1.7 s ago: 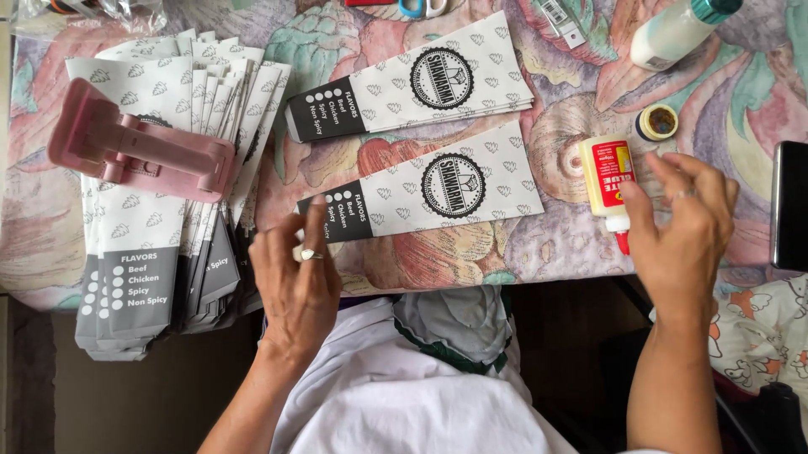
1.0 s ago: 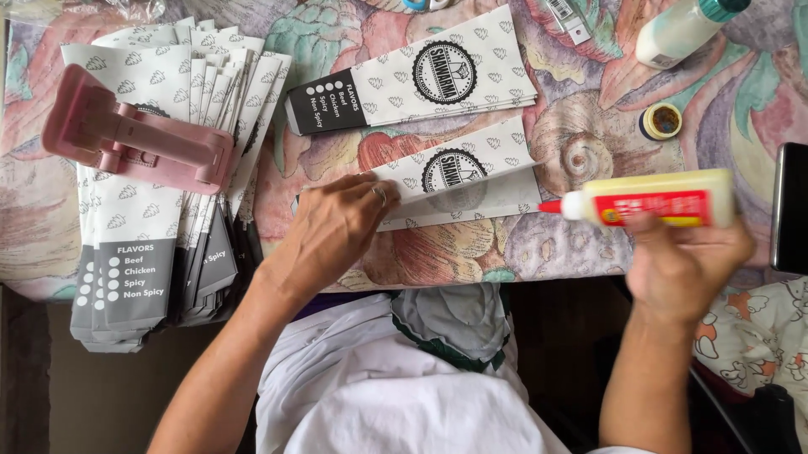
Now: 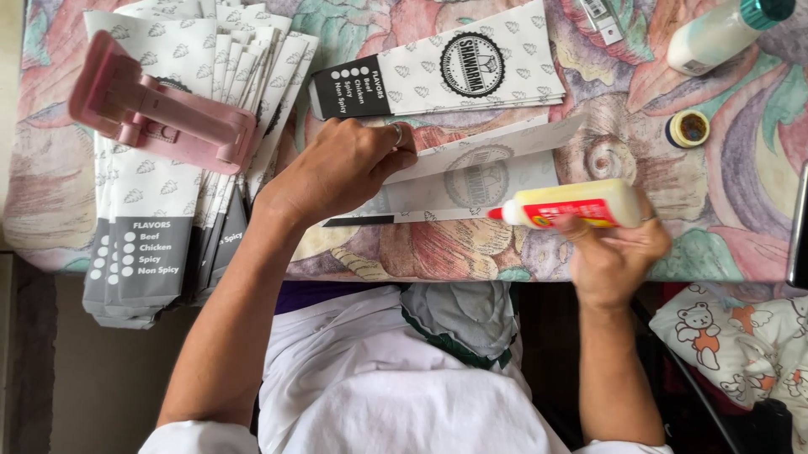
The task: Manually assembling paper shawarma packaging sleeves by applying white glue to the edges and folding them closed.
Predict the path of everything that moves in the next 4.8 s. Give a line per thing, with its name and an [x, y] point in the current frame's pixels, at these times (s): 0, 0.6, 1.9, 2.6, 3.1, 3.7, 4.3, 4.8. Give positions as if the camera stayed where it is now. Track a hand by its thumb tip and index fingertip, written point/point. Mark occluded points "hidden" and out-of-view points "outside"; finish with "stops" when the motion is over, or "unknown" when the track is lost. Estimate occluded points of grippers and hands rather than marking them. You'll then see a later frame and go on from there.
white glue bottle with red tip: [571, 207] [391, 203] [635, 183] stops
pink plastic phone stand: [163, 108] [163, 108] [163, 108] [163, 108] [163, 108] [163, 108] [163, 108] [187, 12]
paper shawarma sleeve: [444, 180] [446, 169] [439, 179] [440, 178] [441, 181] [440, 187] [266, 291] [162, 211]
left hand: [410, 161]/[403, 152] [409, 151]/[403, 153] [378, 236]/[384, 222] [383, 225]/[377, 220] [427, 242]/[366, 155] [457, 287]/[433, 208] [186, 323]/[177, 297] [106, 253]/[98, 214]
right hand: [553, 218]/[603, 196] [386, 225]/[413, 196] [519, 200]/[516, 204] [498, 197]/[526, 117] [497, 201]/[527, 119] [507, 203]/[540, 114] [306, 130]/[287, 88] [185, 18]/[224, 3]

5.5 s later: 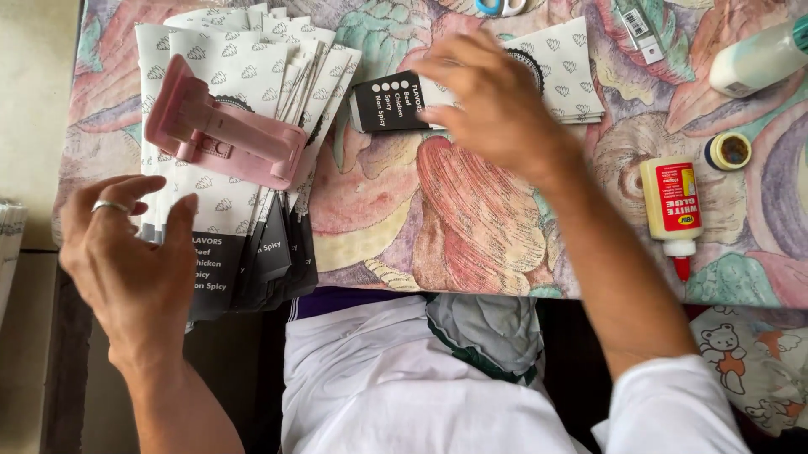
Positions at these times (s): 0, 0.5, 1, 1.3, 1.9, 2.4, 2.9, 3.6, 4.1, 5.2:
paper shawarma sleeve: [477, 86] [475, 204] stops
left hand: [190, 197]/[156, 180] [402, 242]/[417, 225] [386, 253]/[404, 242] [387, 250]/[404, 238] [392, 244]/[402, 234] [396, 245]/[414, 232] [433, 270]/[448, 235] [445, 275]/[437, 238] [491, 212]/[491, 195] [445, 219]/[451, 170]
right hand: [422, 114]/[406, 65] [500, 242]/[493, 216] [564, 242]/[559, 237] [568, 240]/[562, 238] [568, 237]/[563, 239] [566, 239]/[563, 238] [579, 247]/[549, 241] [503, 241]/[516, 174] [507, 237]/[524, 165] [504, 240]/[524, 164]

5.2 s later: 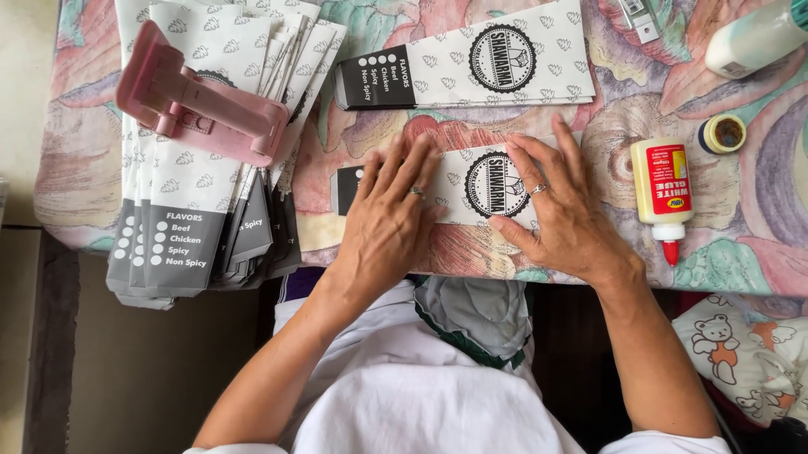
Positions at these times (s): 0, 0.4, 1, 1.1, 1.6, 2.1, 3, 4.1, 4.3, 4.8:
white glue bottle with red tip: [663, 189] [663, 189] [663, 189] [663, 189] [663, 189] [782, 206] [673, 231] [661, 187] stops
left hand: [429, 200]/[435, 150] [442, 209]/[429, 154] [439, 213]/[441, 159] [439, 212]/[443, 165] [457, 230]/[444, 207] [424, 211]/[458, 201] [450, 167]/[430, 172] [436, 218]/[443, 193] [427, 228]/[435, 202] [369, 231]/[387, 222]
right hand: [490, 222]/[510, 144] [507, 205]/[556, 106] [492, 250]/[538, 154] [479, 299]/[501, 196] [672, 202]/[721, 172] [754, 221]/[788, 192] [650, 232]/[685, 226] [671, 190]/[698, 163] [685, 169]/[705, 150] [559, 221]/[555, 221]

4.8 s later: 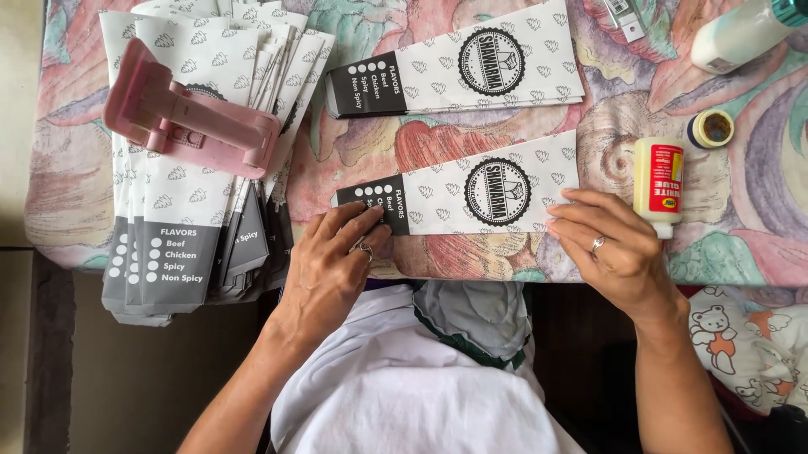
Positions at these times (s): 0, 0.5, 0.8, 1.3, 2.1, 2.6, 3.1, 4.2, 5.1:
white glue bottle with red tip: [659, 184] [659, 184] [659, 184] [659, 184] [659, 184] [659, 184] [659, 184] [659, 184] [752, 207]
pink plastic phone stand: [192, 113] [192, 113] [192, 113] [192, 113] [192, 113] [189, 107] [170, 98] [202, 111] [202, 111]
paper shawarma sleeve: [462, 195] [465, 194] [461, 194] [460, 195] [430, 276] outside [169, 171] [175, 165] [175, 165]
paper shawarma sleeve: [457, 69] [457, 69] [457, 69] [457, 69] [457, 69] [457, 69] [457, 69] [466, 190] [467, 184]
left hand: [366, 240]/[383, 229] [413, 266]/[413, 230] [379, 262]/[377, 231] [446, 227]/[421, 161] [392, 302]/[414, 279] outside [191, 200]/[143, 152] [401, 240]/[415, 219] [403, 218]/[416, 211]
right hand: [554, 222]/[550, 223] [452, 216]/[445, 165] [526, 214]/[549, 143] [522, 217]/[551, 141] [512, 145]/[516, 103] [222, 114]/[239, 102] [191, 121]/[219, 94] [555, 207]/[543, 197] [725, 220]/[774, 179]

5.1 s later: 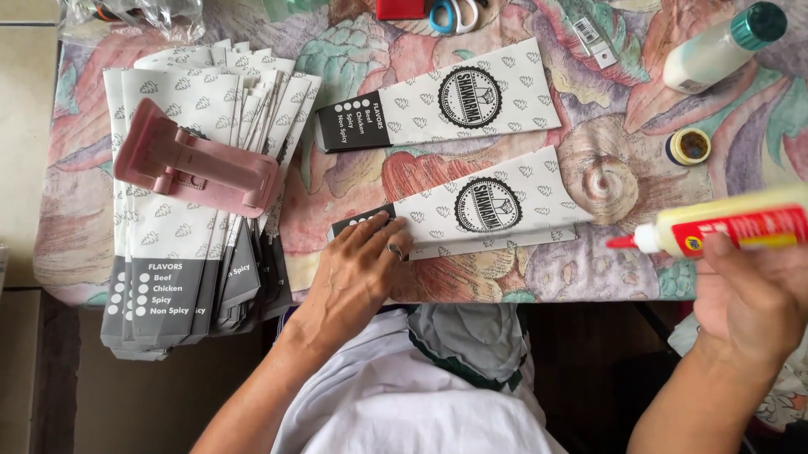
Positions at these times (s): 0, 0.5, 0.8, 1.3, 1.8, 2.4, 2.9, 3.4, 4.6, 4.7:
white glue bottle with red tip: [726, 227] [600, 242] [659, 238] [510, 245] [522, 223] [661, 238] [635, 209] stops
left hand: [392, 248]/[404, 242] [400, 212]/[385, 226] [395, 207]/[372, 224] [389, 198]/[381, 206] [388, 199]/[376, 207] [390, 206]/[351, 231] [417, 239]/[423, 217] [438, 243]/[428, 196] [444, 247]/[427, 191] [444, 248]/[427, 191]
right hand: [704, 239]/[747, 198] [591, 246]/[621, 236] [645, 240]/[684, 235] [489, 260]/[522, 239] [516, 245]/[548, 230] [651, 241]/[691, 234] [642, 199]/[681, 156] [489, 231]/[475, 192] [474, 253]/[473, 170] [494, 245]/[492, 155]

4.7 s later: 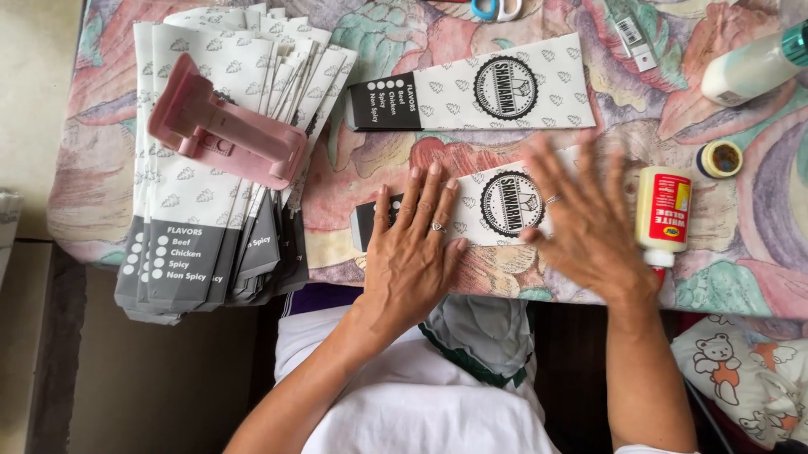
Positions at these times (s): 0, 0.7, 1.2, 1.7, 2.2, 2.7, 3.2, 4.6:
white glue bottle with red tip: [663, 216] [663, 216] [663, 216] [663, 216] [663, 216] [663, 216] [663, 216] [617, 241]
pink plastic phone stand: [227, 126] [227, 126] [227, 126] [213, 111] [225, 129] [231, 125] stops
paper shawarma sleeve: [477, 207] [475, 208] [426, 289] [263, 327] [217, 178] [203, 183] stops
paper shawarma sleeve: [471, 92] [471, 92] [471, 92] [471, 92] [471, 92] [471, 101] [475, 208] [485, 205]
left hand: [466, 240]/[454, 181] [472, 247]/[457, 182] [416, 320]/[417, 322] [213, 346]/[227, 325] [194, 199]/[178, 172] [176, 181]/[158, 177] [432, 254]/[437, 231] [447, 207]/[426, 225]
right hand: [519, 241]/[523, 151] [535, 265]/[584, 185] [457, 165]/[463, 117] [197, 126]/[248, 105] [215, 149]/[233, 89] [514, 143]/[494, 106] [556, 232]/[553, 211] [606, 246]/[640, 236]

